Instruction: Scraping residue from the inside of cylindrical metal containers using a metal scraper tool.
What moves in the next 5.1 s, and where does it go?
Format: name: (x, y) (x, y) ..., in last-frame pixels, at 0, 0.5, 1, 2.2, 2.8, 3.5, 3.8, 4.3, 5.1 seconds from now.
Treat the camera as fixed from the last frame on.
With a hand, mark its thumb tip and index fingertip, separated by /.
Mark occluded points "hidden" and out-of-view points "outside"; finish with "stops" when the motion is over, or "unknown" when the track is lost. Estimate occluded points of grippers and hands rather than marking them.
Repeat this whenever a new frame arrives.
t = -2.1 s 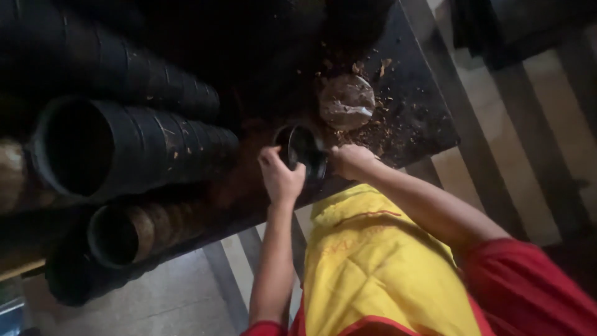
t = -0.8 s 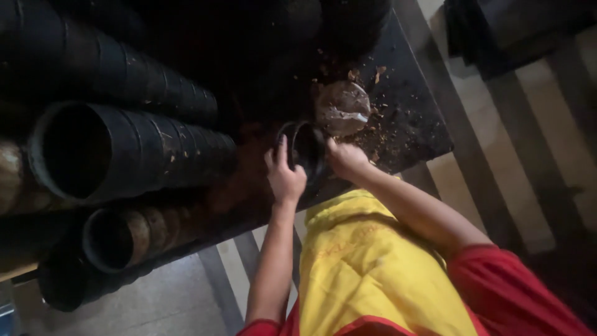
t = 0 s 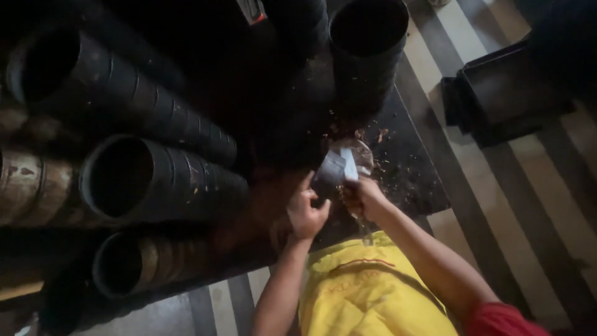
long metal scraper: (353, 185) (352, 215) (414, 199) (355, 161) (334, 183) (340, 180) (337, 203) (343, 198) (342, 182)
black round metal pan: (328, 175) (305, 164) (219, 181) (115, 174) stops
black round metal pan: (368, 28) (368, 28) (368, 28) (322, 148) (317, 202) (323, 194) (321, 191) (328, 189) (322, 188)
left hand: (320, 196)/(306, 196) (286, 178)/(294, 167) (186, 192)/(188, 193) (302, 177)/(283, 158) (311, 181)/(298, 166) (315, 194)/(304, 172) (308, 178)/(308, 163) (309, 184)/(311, 163) (307, 186)/(305, 166)
right hand: (353, 177)/(351, 181) (345, 208)/(350, 217) (407, 202)/(413, 210) (352, 169)/(355, 159) (341, 191)/(343, 190) (347, 194)/(348, 191) (348, 204)/(349, 201) (346, 199)/(348, 191) (342, 202)/(346, 195)

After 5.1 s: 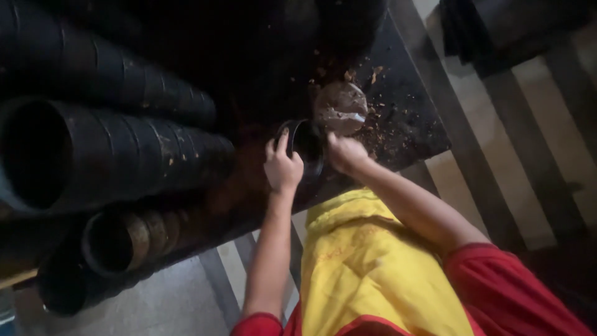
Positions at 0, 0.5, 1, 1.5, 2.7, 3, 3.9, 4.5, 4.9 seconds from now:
long metal scraper: (328, 140) (327, 151) (328, 160) (345, 147) (359, 147) (350, 153) (346, 149) (369, 145) (411, 175)
black round metal pan: (303, 151) (304, 155) (300, 151) (306, 144) (274, 155) (268, 150) (278, 148) (317, 138) (107, 120)
left hand: (291, 149)/(285, 127) (293, 145)/(280, 131) (295, 160)/(284, 139) (297, 166)/(277, 163) (247, 182)/(222, 171) (250, 182)/(250, 177) (262, 179)/(258, 174) (302, 171)/(266, 155) outside/(4, 175)
right hand: (330, 162)/(334, 153) (332, 162)/(336, 156) (333, 165)/(336, 159) (344, 133)/(342, 137) (353, 160)/(359, 154) (348, 166)/(348, 158) (344, 158)/(343, 149) (371, 133)/(371, 145) (416, 147)/(420, 161)

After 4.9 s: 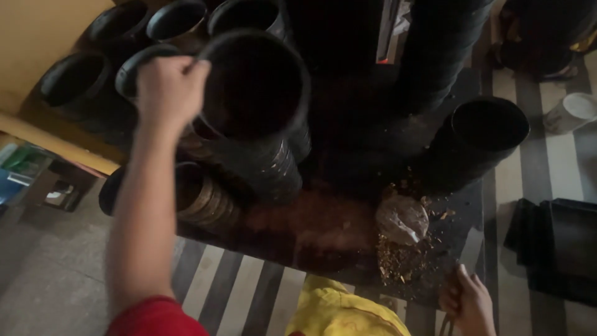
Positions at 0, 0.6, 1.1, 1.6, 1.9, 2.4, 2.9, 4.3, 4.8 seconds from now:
long metal scraper: (451, 285) (424, 255) (394, 211) (406, 211) hidden hidden hidden hidden hidden
black round metal pan: (252, 89) (237, 90) (293, 75) (337, 84) (339, 91) (327, 92) (314, 99) (296, 93) (300, 94)
tall stack of black pans: (266, 163) (266, 163) (266, 163) (286, 139) (276, 140) (274, 140) (281, 146) (286, 146) (296, 148)
left hand: (207, 69)/(205, 81) (183, 90)/(179, 109) (293, 205)/(285, 201) (313, 201)/(297, 188) (314, 197)/(293, 177) (311, 195)/(289, 170) (314, 193)/(287, 167) (294, 176)/(264, 147) (299, 179)/(271, 153)
right hand: (463, 266)/(460, 279) (429, 253)/(420, 256) (400, 221)/(408, 212) (334, 199)/(339, 174) (333, 197)/(335, 181) (331, 193)/(335, 169) (321, 186)/(324, 168) (324, 178)/(333, 136) (325, 177)/(335, 133)

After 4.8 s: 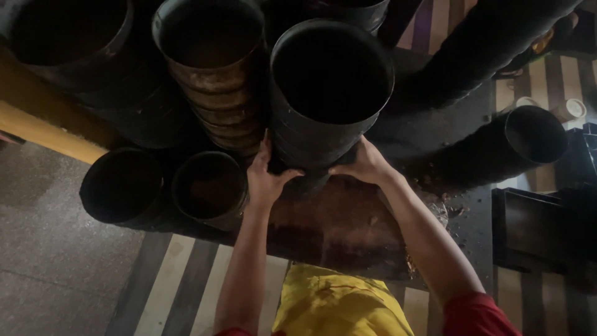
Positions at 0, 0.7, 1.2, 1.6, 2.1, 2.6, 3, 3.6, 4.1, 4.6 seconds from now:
long metal scraper: hidden hidden (374, 202) (376, 202) (366, 206) (354, 203) (329, 202) (352, 183) (368, 205) (361, 224)
black round metal pan: (331, 75) (309, 72) (266, 72) stops
tall stack of black pans: (315, 138) (301, 135) (286, 131) stops
left hand: (302, 171)/(270, 137) (286, 152)/(246, 115) (267, 229)/(255, 199) (241, 231)/(231, 207) (238, 235)/(230, 213) (210, 245)/(204, 227) (203, 243)/(199, 230) (162, 278)/(172, 260) (210, 252)/(208, 236) (222, 248)/(222, 236)
right hand: (331, 172)/(344, 123) (335, 152)/(362, 87) (374, 210)/(377, 201) (376, 204)/(382, 198) (329, 226)/(332, 217) (340, 203)/(344, 193) (318, 189)/(320, 188) (342, 176)/(340, 176) (316, 217)/(320, 212) (323, 227)/(324, 228)

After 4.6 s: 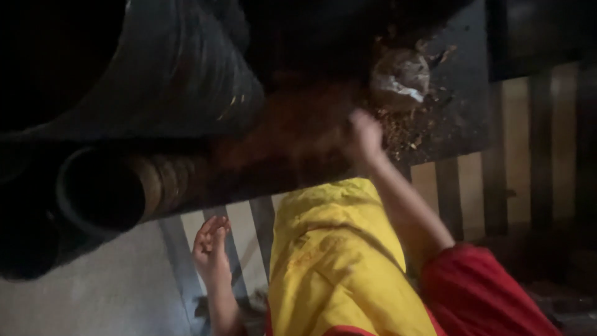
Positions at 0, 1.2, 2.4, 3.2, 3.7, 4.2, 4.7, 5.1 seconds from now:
long metal scraper: (356, 133) (404, 145) (416, 137) (444, 154) (345, 106) (346, 104) (343, 110) (348, 127)
black round metal pan: outside outside outside outside (347, 113) (358, 112) (358, 119) (357, 92)
plastic-wrapped round block: (400, 79) (387, 91) (391, 102) (390, 83) stops
left hand: (219, 229)/(214, 216) (397, 91)/(392, 90) (370, 103)/(379, 79) outside (313, 91)/(310, 71) (308, 99)/(310, 71) (317, 98)/(305, 83) (310, 102)/(296, 88)
right hand: (320, 148)/(322, 148) (406, 156)/(397, 166) (414, 154)/(417, 132) (434, 169)/(433, 157) (362, 122)/(361, 108) (352, 127)/(352, 113) (350, 123)/(351, 110) (363, 123)/(356, 117)

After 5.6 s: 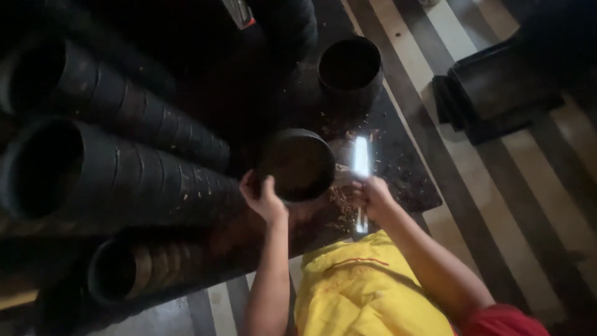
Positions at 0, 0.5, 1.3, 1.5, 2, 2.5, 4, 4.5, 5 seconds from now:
long metal scraper: (361, 182) (386, 186) (331, 205) (330, 194) (325, 192) (323, 191) (352, 183) (364, 188) (398, 192)
black round metal pan: (296, 166) (259, 221) (216, 254) stops
black round metal pan: (350, 65) (350, 65) (303, 191) (298, 200) (297, 193) (299, 191) (283, 171) (301, 163) (274, 221)
left hand: (273, 178)/(260, 170) (242, 244)/(241, 245) (289, 193)/(277, 181) (291, 183)/(288, 170) (286, 175)/(283, 164) (285, 176)/(285, 164) (293, 182)/(280, 183) (287, 181)/(272, 175) (249, 241)/(243, 243)
right hand: (351, 177)/(353, 184) (378, 181)/(382, 186) (334, 204)/(334, 198) (337, 206)/(335, 191) (332, 195)/(332, 191) (329, 189)/(330, 183) (349, 183)/(338, 184) (356, 179)/(355, 185) (393, 185)/(398, 194)

